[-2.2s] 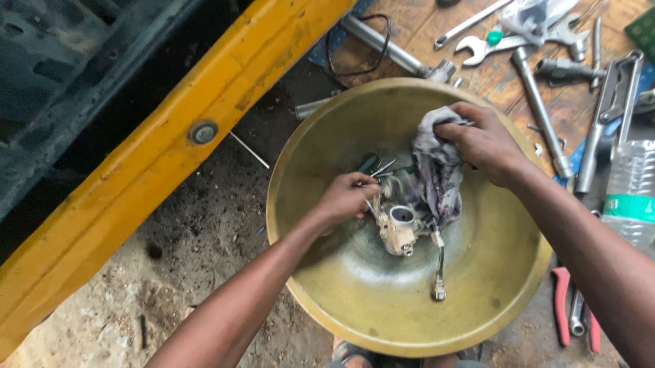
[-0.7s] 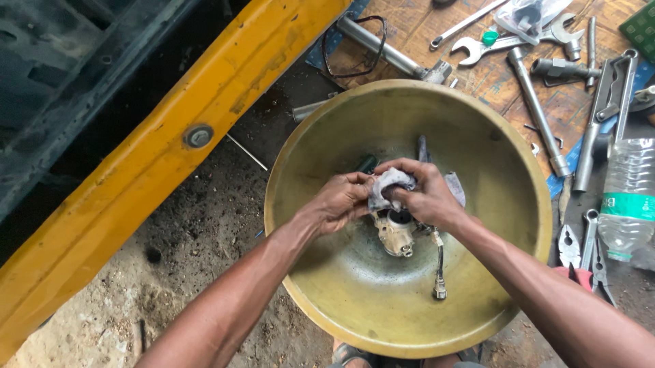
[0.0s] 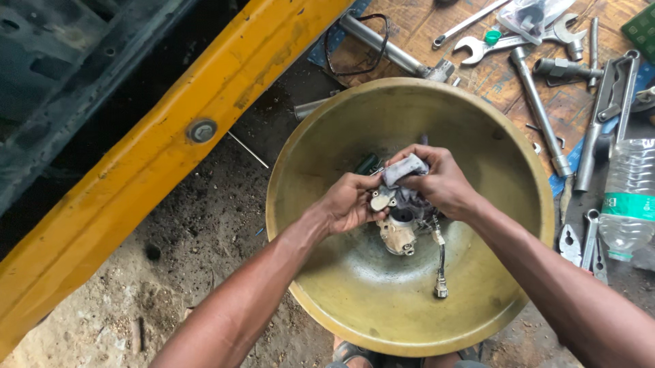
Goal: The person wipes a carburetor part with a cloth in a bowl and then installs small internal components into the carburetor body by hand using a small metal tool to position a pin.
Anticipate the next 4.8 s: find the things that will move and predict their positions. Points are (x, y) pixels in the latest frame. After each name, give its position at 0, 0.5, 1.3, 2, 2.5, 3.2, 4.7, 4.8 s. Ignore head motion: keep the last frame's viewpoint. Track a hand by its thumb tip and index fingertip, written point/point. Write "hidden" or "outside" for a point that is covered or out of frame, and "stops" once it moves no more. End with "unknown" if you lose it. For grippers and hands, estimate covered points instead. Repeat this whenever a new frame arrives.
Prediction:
stained grey-purple cloth: (407, 176) (401, 164) (406, 168) (425, 178) (385, 185) (397, 163) (428, 184) (423, 184)
small dark metal carburetor part: (382, 199) (387, 190) (377, 180) (361, 187) hidden hidden (360, 175) (360, 176)
left hand: (378, 176)/(393, 184) (373, 151)/(401, 185) (357, 145)/(382, 183) (352, 152)/(367, 177) (369, 150)/(400, 164) (369, 133)/(401, 147) (354, 137)/(364, 160) (356, 138)/(367, 158)
right hand: (398, 184)/(391, 167) (394, 165)/(388, 156) (404, 165)/(388, 150) (423, 156)/(421, 136) (389, 195)/(379, 168) (400, 162)/(399, 149) (449, 201)/(426, 170) (449, 196)/(424, 174)

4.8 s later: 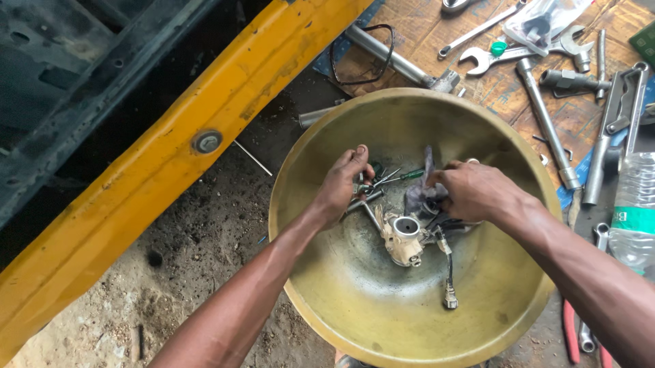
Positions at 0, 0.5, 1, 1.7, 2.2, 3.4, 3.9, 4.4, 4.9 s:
stained grey-purple cloth: (426, 194) (385, 197) (391, 185) (383, 181) (411, 189) (401, 191) (392, 212) (392, 215) (393, 218)
small dark metal carburetor part: (362, 185) (369, 179) (369, 169) (369, 200) (357, 187) (362, 182) (368, 193) (372, 200) (371, 194)
left hand: (359, 147)/(370, 167) (362, 149)/(375, 172) (363, 152)/(376, 164) (365, 165)/(384, 172) (354, 152)/(371, 179) (386, 177)/(367, 175) (366, 163)/(381, 176) (381, 174)/(394, 190) (376, 168)/(392, 185)
right hand: (452, 206)/(426, 184) (389, 202)/(380, 186) (386, 183)/(385, 172) (376, 176)/(372, 169) (409, 174)/(404, 170) (390, 192)/(387, 180) (385, 195)/(375, 178) (395, 209)/(376, 202) (396, 211)/(381, 200)

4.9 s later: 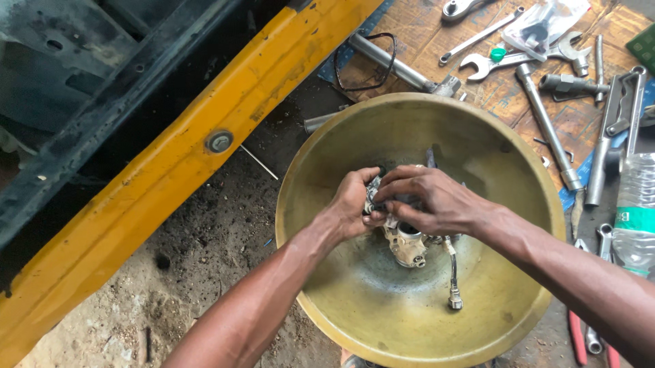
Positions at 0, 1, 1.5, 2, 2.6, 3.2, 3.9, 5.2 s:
stained grey-purple cloth: (394, 217) (409, 212) (458, 191) (406, 213) (406, 215) (411, 207) (413, 177) (403, 198)
small dark metal carburetor part: (372, 194) (377, 183) (376, 192) (373, 182) (380, 182) (374, 183) (366, 188) (371, 180)
left hand: (377, 169)/(392, 185) (377, 151)/(383, 171) (373, 166)/(383, 180) (367, 162)/(379, 175) (376, 159)/(395, 169) (368, 155)/(378, 167) (358, 164)/(365, 173) (367, 150)/(369, 164)
right hand: (396, 210)/(382, 200) (390, 192)/(390, 190) (390, 203)/(383, 194) (384, 192)/(383, 179) (388, 189)/(396, 175) (394, 183)/(390, 176) (388, 208)/(374, 201) (385, 197)/(385, 192)

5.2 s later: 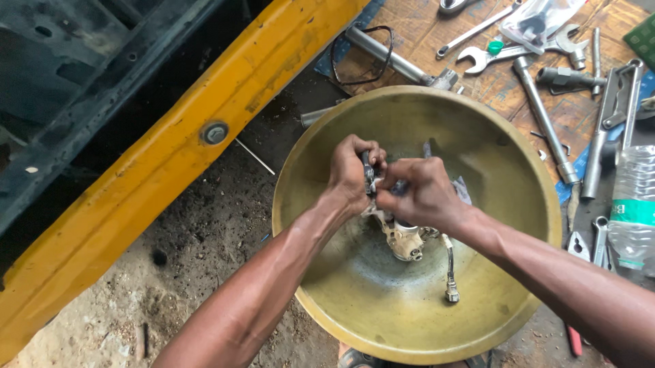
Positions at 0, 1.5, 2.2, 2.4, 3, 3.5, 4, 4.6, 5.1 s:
stained grey-purple cloth: (401, 192) (437, 188) (400, 206) (410, 208) (453, 206) (465, 203) (405, 198) (439, 195) (429, 207)
small dark metal carburetor part: (368, 175) (360, 180) (376, 179) (368, 193) (350, 225) (350, 217) (373, 208) (377, 192) (390, 199)
left hand: (365, 144)/(367, 158) (361, 139)/(362, 162) (379, 153)/(371, 159) (399, 161)/(392, 171) (371, 206)/(366, 204) (369, 185)/(370, 196) (383, 149)/(394, 158) (378, 168)/(391, 190) (385, 184)/(403, 192)
right hand: (383, 192)/(383, 187) (421, 142)/(419, 130) (392, 186)/(390, 182) (403, 179)/(397, 173) (458, 192)/(432, 181) (450, 185)/(456, 183) (390, 210)/(385, 192) (425, 128)/(414, 122) (399, 139)/(393, 125)

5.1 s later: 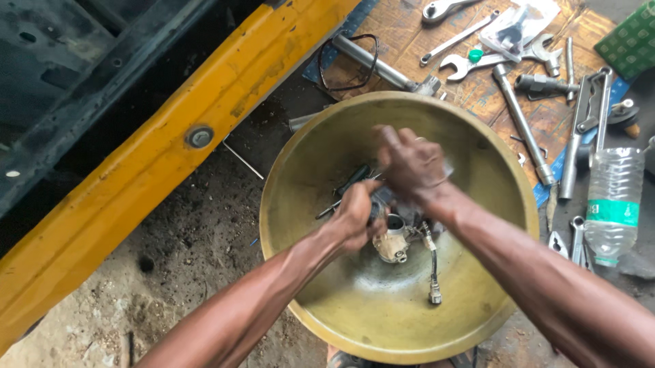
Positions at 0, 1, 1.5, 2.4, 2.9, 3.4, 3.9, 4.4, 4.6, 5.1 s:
stained grey-purple cloth: (414, 210) (418, 209) (431, 188) (385, 197) (385, 189) (390, 205) (387, 200) (384, 188) (386, 204) (389, 207)
small dark metal carburetor part: (378, 202) (375, 207) (347, 200) (350, 193) (357, 193) (357, 192) (356, 189) (362, 195) stops
left hand: (372, 188)/(390, 196) (382, 187)/(392, 206) (352, 185)/(356, 193) (351, 178)/(357, 183) (357, 181)/(355, 192) (358, 179)/(358, 191) (352, 175)/(352, 180) (360, 173)/(363, 185) stops
right hand: (385, 144)/(378, 131) (394, 148)/(393, 129) (429, 185)/(418, 152) (378, 183)/(379, 184) (361, 189)/(364, 183) (369, 188)/(367, 182) (375, 184)/(375, 180) (368, 187)/(367, 181) (376, 194)/(372, 188) (368, 192)/(368, 187)

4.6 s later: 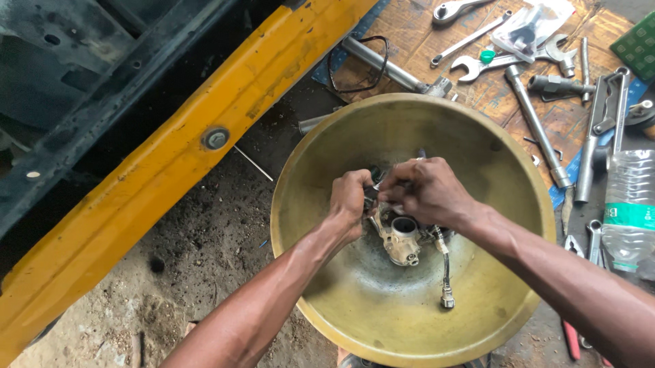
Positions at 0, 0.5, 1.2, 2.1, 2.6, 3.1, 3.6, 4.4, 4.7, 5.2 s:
stained grey-purple cloth: (397, 204) (400, 208) (424, 217) (429, 208) (426, 212) (431, 211) (423, 209) (401, 203) (429, 193) (405, 200)
small dark metal carburetor part: (369, 195) (371, 197) (365, 191) (359, 189) (371, 199) (373, 192) (372, 194) (365, 185) (361, 186) (359, 176)
left hand: (370, 180)/(372, 189) (372, 178)/(372, 189) (361, 181)/(354, 193) (357, 161)/(371, 175) (377, 170)/(389, 187) (369, 170)/(386, 182) (360, 154)/(385, 179) (353, 158)/(378, 165) (349, 158)/(373, 165) (341, 153)/(357, 161)
right hand: (386, 194)/(382, 189) (379, 192)/(379, 187) (397, 190)/(389, 194) (408, 188)/(403, 177) (402, 187)/(386, 180) (402, 174)/(389, 170) (386, 180)/(375, 172) (376, 176)/(372, 168) (366, 194)/(364, 176) (402, 167)/(393, 153)

